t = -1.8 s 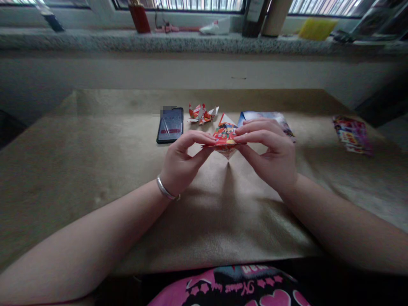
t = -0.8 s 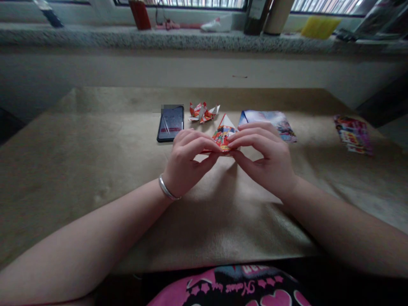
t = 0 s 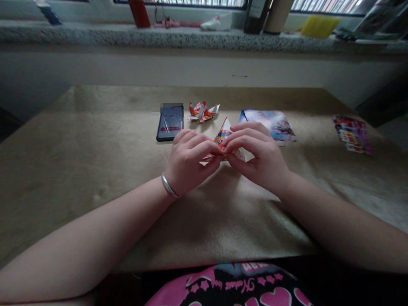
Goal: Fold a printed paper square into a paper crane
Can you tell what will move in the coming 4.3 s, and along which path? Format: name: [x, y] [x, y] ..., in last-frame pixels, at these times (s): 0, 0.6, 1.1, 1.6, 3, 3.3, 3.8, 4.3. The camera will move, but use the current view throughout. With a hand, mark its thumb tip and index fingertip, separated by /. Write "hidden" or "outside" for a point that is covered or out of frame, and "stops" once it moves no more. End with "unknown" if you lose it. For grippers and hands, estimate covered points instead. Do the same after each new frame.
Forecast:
colorful printed paper square: [224, 140] [223, 143] [222, 145] [222, 146] [227, 155] [226, 156] [225, 156] [229, 153]
left hand: [221, 155]/[218, 156] [222, 157]/[218, 161] [223, 158]/[219, 159] [223, 158]/[217, 161] [216, 155]/[211, 159] [217, 154]/[212, 158] [222, 156]/[215, 157] [212, 155]/[213, 155]
right hand: [229, 155]/[227, 157] [228, 158]/[227, 158] [227, 157]/[225, 158] [228, 157]/[226, 156] [238, 144]/[234, 146] [231, 150]/[230, 152] [232, 152]/[230, 153] [237, 144]/[237, 145]

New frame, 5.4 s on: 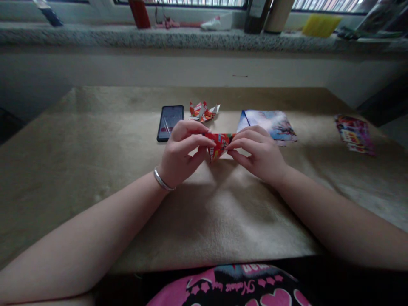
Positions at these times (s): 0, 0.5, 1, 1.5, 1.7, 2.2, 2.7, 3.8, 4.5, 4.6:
colorful printed paper square: [220, 144] [222, 152] [219, 148] [217, 152] [218, 154] [218, 152] stops
left hand: [208, 144]/[213, 148] [209, 161]/[219, 161] [209, 153]/[213, 148] [211, 151]/[206, 156] [214, 161]/[206, 164] [215, 170]/[222, 165] [219, 179]/[225, 169] [223, 180]/[228, 166] stops
right hand: [230, 152]/[228, 153] [229, 157]/[225, 147] [229, 160]/[229, 159] [233, 169]/[230, 166] [238, 167]/[233, 168] [234, 161]/[230, 163] [234, 157]/[232, 158] [235, 150]/[232, 151] [234, 143]/[238, 138] [234, 143]/[240, 135]

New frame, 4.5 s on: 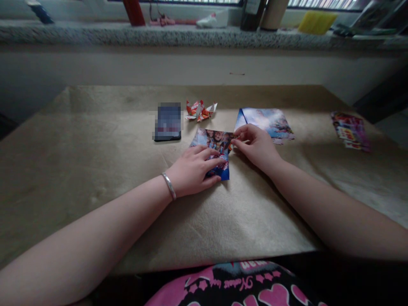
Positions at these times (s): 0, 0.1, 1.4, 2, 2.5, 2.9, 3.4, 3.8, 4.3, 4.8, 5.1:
left hand: [220, 178]/[225, 163] [220, 177]/[225, 162] [219, 176]/[223, 158] [219, 176]/[221, 151] [219, 182]/[222, 136] [213, 173]/[218, 134] [212, 163]/[217, 148] [213, 156]/[212, 146] [220, 156]/[215, 145] [214, 149]/[210, 146] [214, 149]/[211, 145]
right hand: [232, 142]/[235, 137] [232, 142]/[237, 134] [229, 141]/[235, 129] [227, 147]/[229, 135] [226, 154]/[226, 138] [226, 157]/[220, 148] [226, 155]/[224, 156] [226, 157]/[218, 151] [226, 152]/[224, 151] [226, 149]/[225, 148] [226, 149]/[225, 147]

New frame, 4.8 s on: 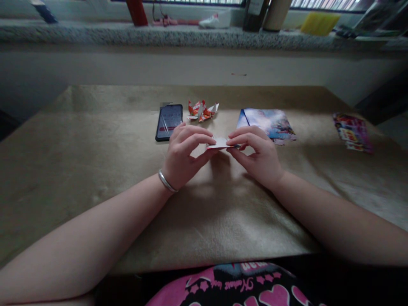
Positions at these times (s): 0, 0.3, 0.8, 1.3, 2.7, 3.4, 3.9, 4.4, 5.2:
left hand: [217, 150]/[213, 146] [217, 149]/[215, 146] [212, 146]/[212, 146] [214, 147]/[212, 150] [221, 158]/[219, 159] [220, 158]/[214, 162] [219, 158]/[212, 161] [208, 149]/[209, 148] [208, 149]/[214, 153]
right hand: [229, 150]/[228, 148] [229, 149]/[229, 147] [232, 149]/[231, 148] [231, 150]/[230, 149] [227, 158]/[226, 160] [231, 156]/[230, 159] [234, 154]/[232, 156] [236, 149]/[236, 151] [230, 152]/[228, 151]

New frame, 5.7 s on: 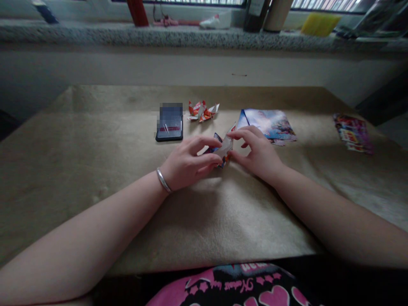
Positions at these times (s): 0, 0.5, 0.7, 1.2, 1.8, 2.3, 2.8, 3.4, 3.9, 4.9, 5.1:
colorful printed paper square: [223, 150] [224, 146] [221, 150] [216, 151] [214, 148] [215, 148] [215, 148] [217, 149] [217, 149] [218, 156] [217, 158]
left hand: [216, 163]/[219, 165] [215, 164]/[222, 158] [213, 164]/[221, 148] [212, 167]/[207, 165] [216, 173]/[225, 168] [216, 174]/[223, 167] [216, 173]/[223, 164] [217, 170]/[225, 167] [217, 173]/[226, 167] [220, 180]/[224, 137] [219, 178]/[224, 138]
right hand: [231, 152]/[227, 137] [235, 149]/[232, 143] [237, 149]/[234, 147] [236, 155]/[235, 157] [232, 153]/[231, 154] [234, 145]/[233, 144] [236, 141]/[235, 140] [233, 144]/[237, 129] [232, 145]/[235, 132] [230, 153]/[230, 139] [229, 155]/[229, 141]

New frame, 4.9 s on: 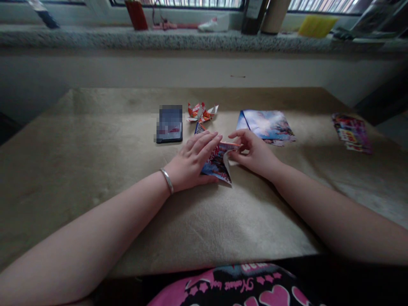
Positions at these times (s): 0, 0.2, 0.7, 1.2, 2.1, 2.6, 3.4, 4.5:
colorful printed paper square: [217, 157] [216, 159] [217, 159] [216, 158] [215, 154] [212, 154] [218, 151] [220, 142]
left hand: [219, 181]/[223, 138] [218, 179]/[222, 140] [216, 183]/[224, 138] [218, 180]/[221, 134] [216, 161]/[219, 134] [216, 161]/[218, 139] [217, 156]/[222, 144] [215, 153]/[216, 147]
right hand: [229, 154]/[229, 140] [228, 156]/[228, 143] [229, 152]/[233, 143] [225, 153]/[229, 146] [224, 155]/[223, 154] [221, 156]/[219, 154] [222, 155]/[219, 152] [231, 149]/[224, 146]

